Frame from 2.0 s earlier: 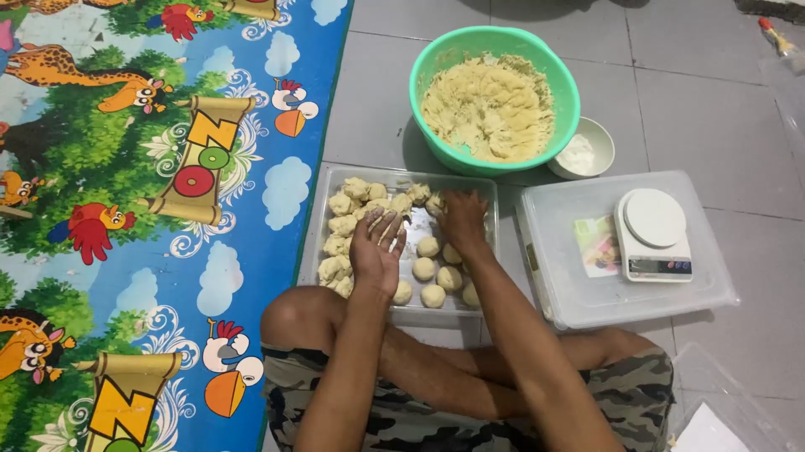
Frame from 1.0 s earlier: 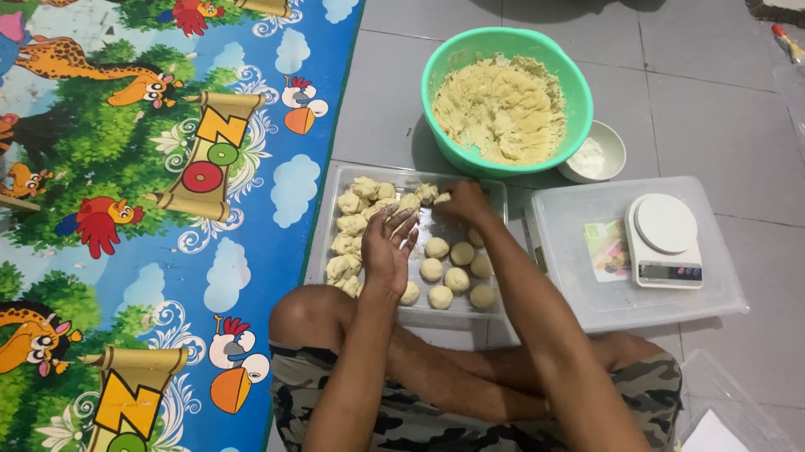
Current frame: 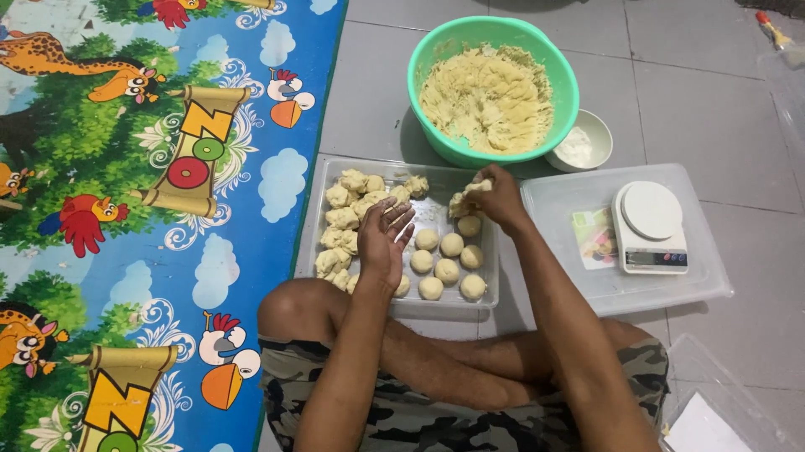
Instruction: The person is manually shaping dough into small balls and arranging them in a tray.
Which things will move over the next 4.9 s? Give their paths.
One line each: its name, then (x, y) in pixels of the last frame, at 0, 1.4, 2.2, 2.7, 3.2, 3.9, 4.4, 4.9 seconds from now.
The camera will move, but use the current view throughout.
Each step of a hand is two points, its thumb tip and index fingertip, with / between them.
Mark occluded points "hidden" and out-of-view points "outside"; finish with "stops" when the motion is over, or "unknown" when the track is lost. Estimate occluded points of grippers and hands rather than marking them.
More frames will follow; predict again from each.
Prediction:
pale dough ball: (477, 188) (425, 243) (467, 243) (459, 252) (475, 255) (452, 260) (476, 261) (451, 273)
left hand: (381, 206)/(392, 200) (418, 210)/(424, 228) (400, 215)/(425, 213) (450, 225)/(455, 235) (404, 213)/(413, 207) (476, 248)/(469, 263) (458, 239)/(448, 224) (451, 227)/(448, 265)
right hand: (465, 199)/(472, 183) (505, 216)/(477, 177) (452, 238)/(450, 225) (444, 246)/(462, 200) (486, 233)/(483, 239) (503, 240)/(472, 227) (488, 235)/(479, 253) (489, 247)/(478, 229)

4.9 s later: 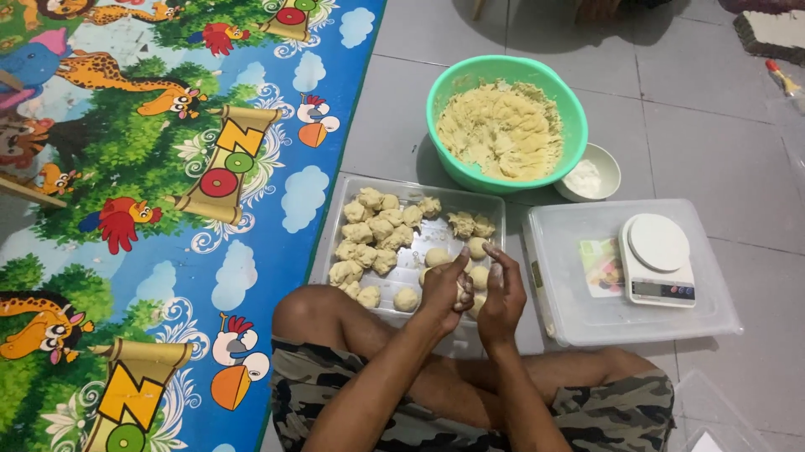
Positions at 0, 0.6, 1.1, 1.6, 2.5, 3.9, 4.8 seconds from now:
left hand: (462, 248)/(459, 284) (501, 276)/(489, 255) (445, 245)/(474, 261) (488, 266)/(482, 270) (452, 250)/(471, 260) (475, 269)/(500, 268) (460, 267)/(478, 253)
right hand: (497, 266)/(487, 249) (508, 259)/(488, 272) (471, 305)/(467, 255) (505, 264)/(478, 265) (491, 265)/(485, 267) (472, 292)/(477, 248) (460, 336)/(465, 280)

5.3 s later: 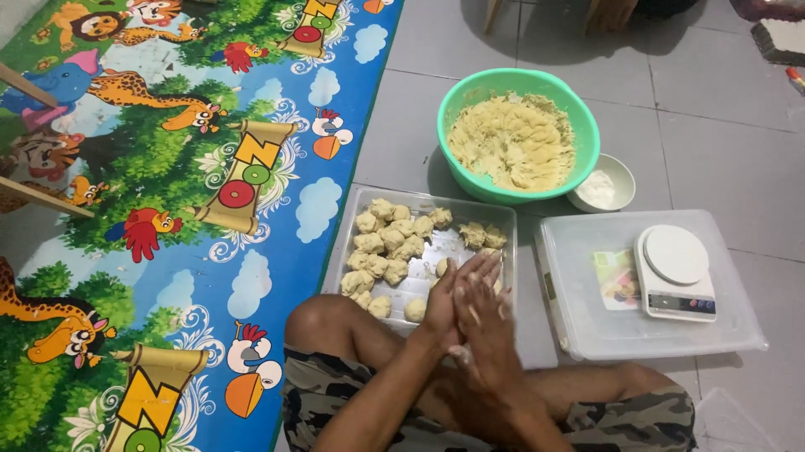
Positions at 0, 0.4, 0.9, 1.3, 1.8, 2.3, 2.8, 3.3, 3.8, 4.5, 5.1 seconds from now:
pale dough ball: hidden (471, 332) (491, 316) (486, 312) hidden hidden hidden (479, 301) (435, 272) (477, 281) (407, 275)
left hand: (452, 262)/(487, 250) (455, 268)/(488, 258) (473, 278)/(513, 283) (483, 269)/(514, 263) (500, 292)/(530, 283) (479, 299)/(509, 300) (444, 267)/(477, 266) (465, 280)/(485, 276) (404, 235)/(443, 229) (372, 223)/(388, 213) (355, 220)/(368, 219)
right hand: (453, 342)/(458, 292) (478, 352)/(469, 294) (483, 314)/(494, 267) (473, 307)/(487, 260) (503, 295)/(515, 249) (468, 298)/(475, 244) (441, 335)/(444, 277) (458, 306)/(475, 257) (592, 273)/(528, 222) (482, 264)/(478, 269) (411, 294)/(404, 269)

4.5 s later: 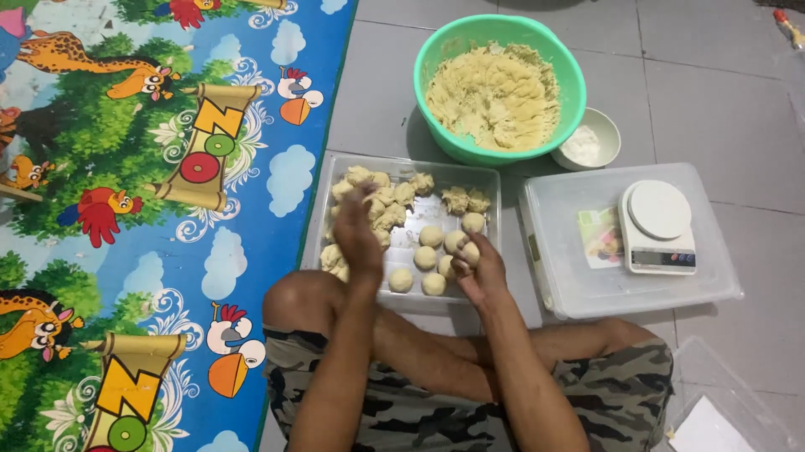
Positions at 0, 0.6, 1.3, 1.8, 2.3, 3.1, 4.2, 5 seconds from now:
pale dough ball: (469, 252) (397, 249) (401, 254) stops
pale dough lump: (455, 200) (455, 200) hidden hidden (472, 189) (458, 240) (466, 256) (464, 260)
left hand: (354, 196)/(371, 183) (336, 192)/(350, 190) (358, 194)/(372, 193) (366, 197)/(379, 193) (373, 196)/(386, 193) (468, 246)/(455, 226) (457, 248)/(458, 239) (456, 249)/(456, 244)
right hand: (471, 232)/(468, 238) (399, 265)/(391, 240) (445, 217)/(442, 196) (452, 204)/(450, 200) (467, 198)/(479, 180) (456, 254)/(458, 229) (455, 259)/(463, 245) (454, 258)/(458, 253)

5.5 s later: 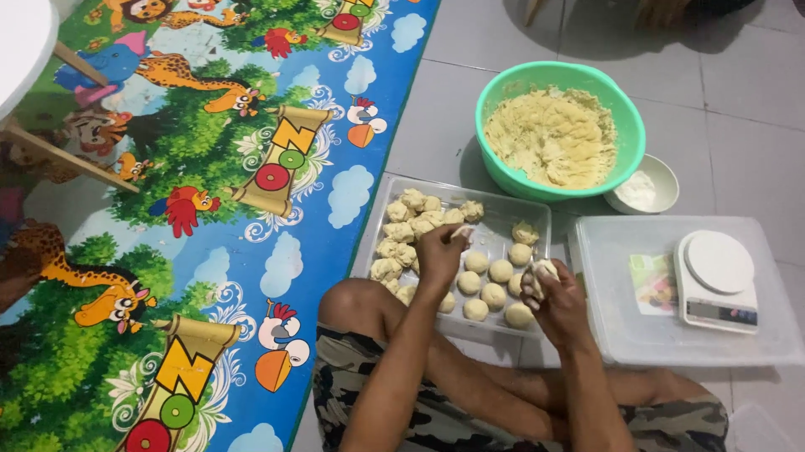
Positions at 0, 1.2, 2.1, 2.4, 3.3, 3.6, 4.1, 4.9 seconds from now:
pale dough lump: (542, 274) (524, 294) (524, 292) (512, 278) (502, 264) (514, 271) (517, 274) (524, 280)
left hand: (468, 236)/(467, 232) (421, 208)/(421, 202) (423, 231)/(410, 222) (450, 227)/(421, 201) (505, 266)/(506, 258) (534, 280)/(525, 267) (530, 279)/(512, 253) (522, 281)/(518, 275)
right hand: (541, 273)/(540, 267) (533, 260)/(532, 283) (529, 269)/(527, 280) (514, 282)/(511, 266) (513, 283)/(513, 259) (519, 282)/(524, 261) (503, 294)/(517, 258) (508, 289)/(528, 245)

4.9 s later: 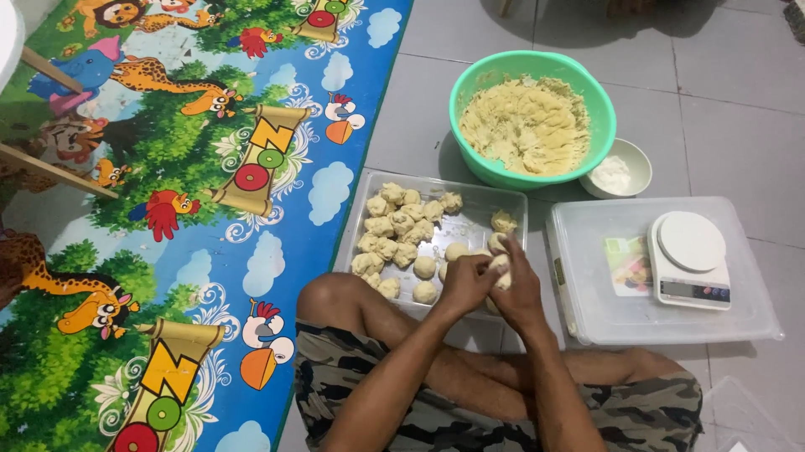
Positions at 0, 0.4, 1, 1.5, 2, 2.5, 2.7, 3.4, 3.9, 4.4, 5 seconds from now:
pale dough lump: (501, 269) (546, 270) (471, 275) (481, 270) (490, 265) hidden hidden hidden hidden hidden hidden
left hand: (499, 270)/(496, 265) (483, 249)/(471, 240) (476, 243)/(474, 268) (510, 266)/(495, 234) (471, 251)/(491, 244) (497, 264)/(508, 267) (460, 251)/(490, 241) (492, 269)/(520, 257) (494, 280)/(521, 283) (500, 268)/(537, 274) (501, 274)/(534, 281)
right hand: (484, 278)/(502, 234) (531, 262)/(534, 264) (470, 280)/(485, 243) (502, 257)/(484, 252) (494, 257)/(487, 242) (489, 278)/(505, 223) (444, 315)/(453, 260) (501, 262)/(527, 227) (487, 286)/(499, 238) (512, 265)/(528, 229) (496, 262)/(521, 224)

